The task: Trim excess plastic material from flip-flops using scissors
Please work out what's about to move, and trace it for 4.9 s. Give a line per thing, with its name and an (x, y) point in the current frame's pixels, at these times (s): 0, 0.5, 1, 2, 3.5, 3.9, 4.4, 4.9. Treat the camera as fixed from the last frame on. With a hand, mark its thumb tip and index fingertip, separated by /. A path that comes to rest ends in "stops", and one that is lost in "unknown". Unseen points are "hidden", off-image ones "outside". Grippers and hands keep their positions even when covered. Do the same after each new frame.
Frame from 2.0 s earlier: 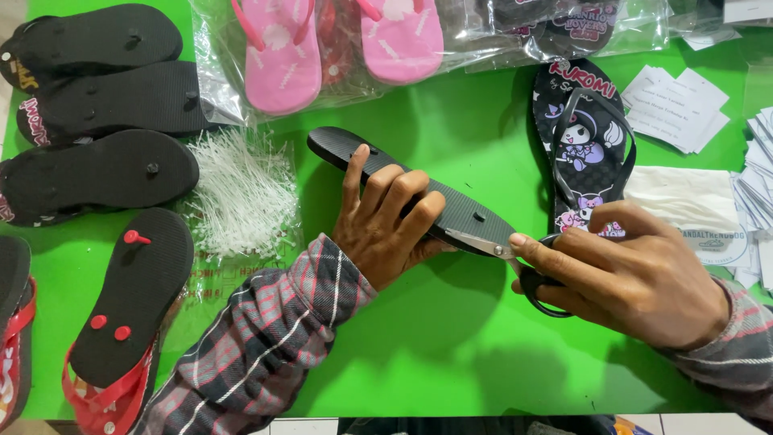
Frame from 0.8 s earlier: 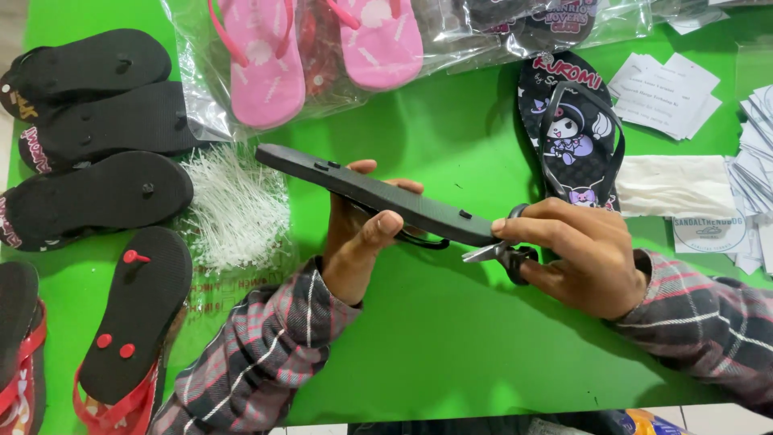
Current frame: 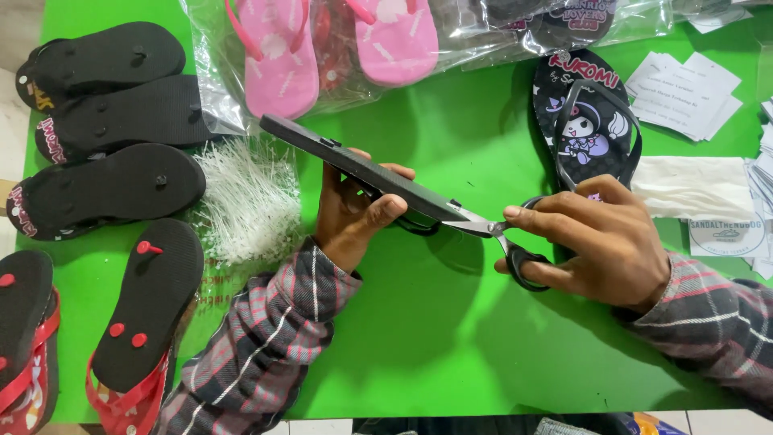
left hand: (400, 202)/(364, 165) (400, 199)/(364, 165) (398, 200)/(365, 164) (407, 214)/(372, 167) (424, 229)/(379, 170) (429, 236)/(383, 171) (432, 236)/(383, 169) (401, 220)/(369, 160)
right hand: (506, 257)/(510, 215) (505, 265)/(505, 221) (517, 261)/(507, 223) (506, 272)/(500, 222) (513, 276)/(502, 225) (517, 272)/(504, 226) (514, 276)/(502, 228) (517, 270)/(519, 207)

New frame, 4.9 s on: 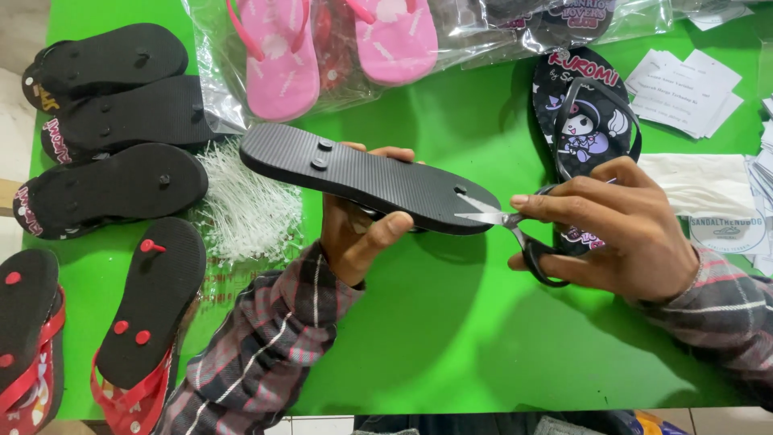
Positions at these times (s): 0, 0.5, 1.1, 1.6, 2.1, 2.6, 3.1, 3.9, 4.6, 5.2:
black Kuromi flip-flop: (372, 180) (386, 185) (365, 174) (367, 172) (361, 170) (416, 198) (464, 224) (434, 250) (440, 233) (453, 248)
black-handled scissors: (512, 222) (508, 247) (504, 241) (498, 253) (497, 254) (552, 251) (616, 280) (529, 243) (505, 244) (493, 259)
left hand: (401, 216)/(369, 157) (414, 231)/(401, 157) (374, 212)/(380, 149) (371, 213)/(392, 162) (360, 217)/(387, 161) (423, 248)/(429, 206) (478, 275)/(443, 255) (361, 223)/(354, 193) (366, 224)/(371, 186) (446, 263)/(381, 194)
right hand: (517, 266)/(518, 203) (522, 247)/(513, 222) (503, 268)/(511, 220) (512, 272)/(506, 232) (515, 275)/(506, 233) (540, 245)/(550, 224) (571, 279)/(608, 242) (520, 285)/(525, 223) (528, 289)/(510, 222) (523, 320)/(498, 240)

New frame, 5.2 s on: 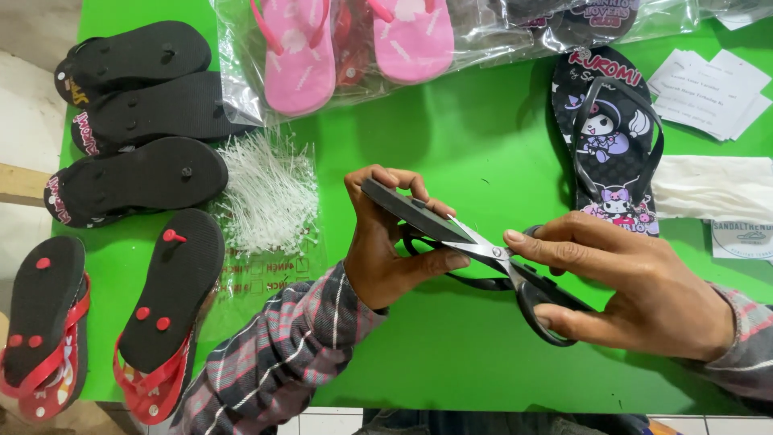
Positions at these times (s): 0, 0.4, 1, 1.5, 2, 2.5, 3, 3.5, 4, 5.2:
black Kuromi flip-flop: (469, 247) (466, 246) (466, 245) (470, 249) (473, 254) (479, 260) (483, 264) (488, 267) (492, 268) (505, 282)
black-handled scissors: (508, 259) (504, 256) (505, 257) (505, 260) (507, 263) (510, 263) (515, 263) (516, 268) (520, 263) (528, 268)
left hand: (461, 261)/(398, 191) (457, 260)/(396, 191) (456, 256)/(394, 191) (463, 266)/(404, 197) (467, 273)/(408, 200) (471, 277)/(413, 203) (471, 277)/(413, 204) (480, 279)/(420, 208) (479, 277)/(421, 205) (487, 286)/(435, 209)
right hand: (537, 321)/(513, 240) (536, 309)/(511, 246) (541, 303)/(513, 248) (537, 305)/(513, 250) (538, 309)/(516, 251) (545, 303)/(523, 254) (548, 318)/(525, 251) (548, 316)/(529, 256) (551, 316)/(530, 250) (559, 322)/(532, 246)

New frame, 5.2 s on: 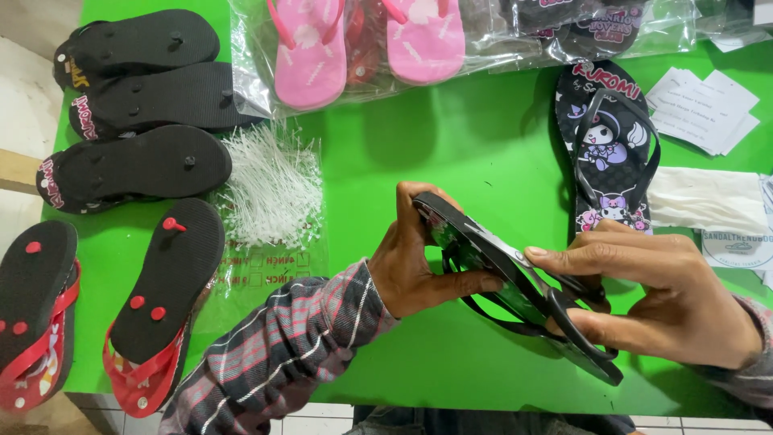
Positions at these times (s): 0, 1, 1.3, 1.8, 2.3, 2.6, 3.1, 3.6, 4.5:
black Kuromi flip-flop: (510, 280) (514, 290) (515, 291) (520, 296) (528, 301) (531, 304) (532, 307) (465, 228) (440, 208)
black-handled scissors: (533, 267) (546, 268) (548, 268) (554, 267) (571, 268) (576, 269) (586, 270) (590, 226) (530, 292)
left hand: (492, 283)/(443, 207) (498, 287)/(447, 211) (497, 286)/(447, 210) (504, 292)/(456, 209) (510, 299)/(467, 215) (514, 305)/(470, 217) (515, 307)/(473, 215) (448, 263)/(400, 224) (435, 246)/(447, 256)
right hand: (561, 320)/(537, 246) (568, 319)/(545, 248) (575, 314)/(542, 247) (581, 305)/(548, 243) (575, 318)/(550, 242) (590, 310)/(557, 239) (586, 317)/(553, 241) (598, 290)/(590, 204) (553, 307)/(536, 265)

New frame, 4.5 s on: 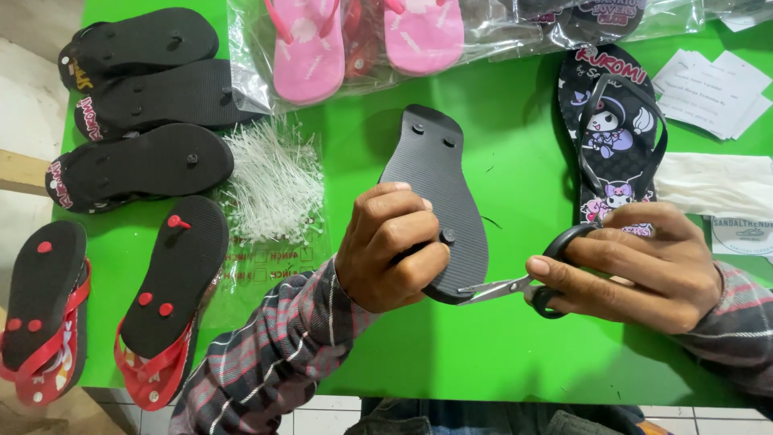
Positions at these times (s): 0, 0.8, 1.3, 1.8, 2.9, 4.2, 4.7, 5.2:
black Kuromi flip-flop: (435, 199) (475, 210) (557, 205) (524, 144) (389, 171) (383, 170) stops
black-handled scissors: (528, 283) (568, 187) (680, 104) (707, 99) (541, 219) (521, 232) stops
left hand: (430, 237)/(442, 248) (464, 320)/(473, 323) (514, 355)/(508, 330) (410, 193)/(418, 164) (359, 163)/(292, 114) (353, 156)/(302, 110) (356, 160)/(301, 108) (356, 163)/(297, 108)
right hand: (551, 297)/(534, 255) (564, 228)/(568, 177) (638, 141)/(665, 95) (652, 129)/(695, 81) (545, 252)/(548, 198) (525, 264)/(525, 215) (514, 259)/(519, 214) (521, 262)/(520, 215)

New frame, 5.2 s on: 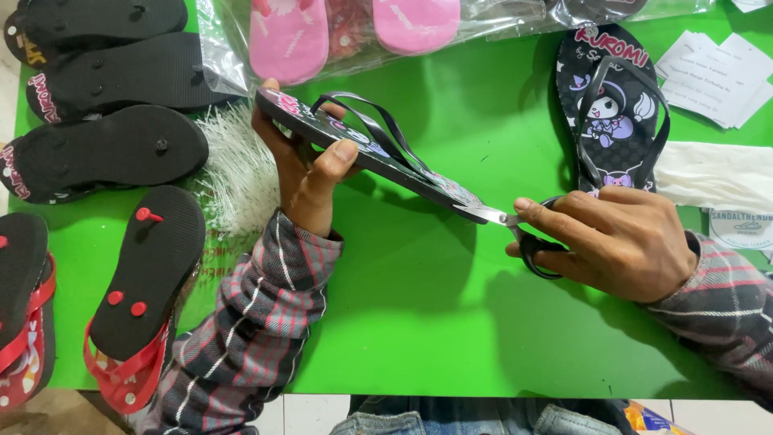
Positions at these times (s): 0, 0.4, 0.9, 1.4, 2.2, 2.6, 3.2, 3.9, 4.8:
black Kuromi flip-flop: (372, 157) (371, 159) (371, 160) (372, 160) (381, 163) (383, 163) (388, 165) stops
black-handled scissors: (515, 224) (510, 224) (508, 225) (506, 224) (506, 226) (507, 226) (505, 230) (496, 229) (494, 231)
left hand: (344, 150)/(279, 88) (341, 153)/(270, 85) (357, 162)/(270, 86) (360, 165)/(271, 87) (370, 171)/(277, 89) (372, 173)/(279, 91) (381, 183)/(285, 91) stops
right hand: (519, 255)/(519, 206) (510, 256)/(515, 207) (508, 253)/(513, 208) (506, 254)/(511, 205) (511, 251)/(511, 207) (515, 251)/(512, 208) (516, 252)/(512, 210) (518, 257)/(501, 209) (516, 260)/(502, 214)

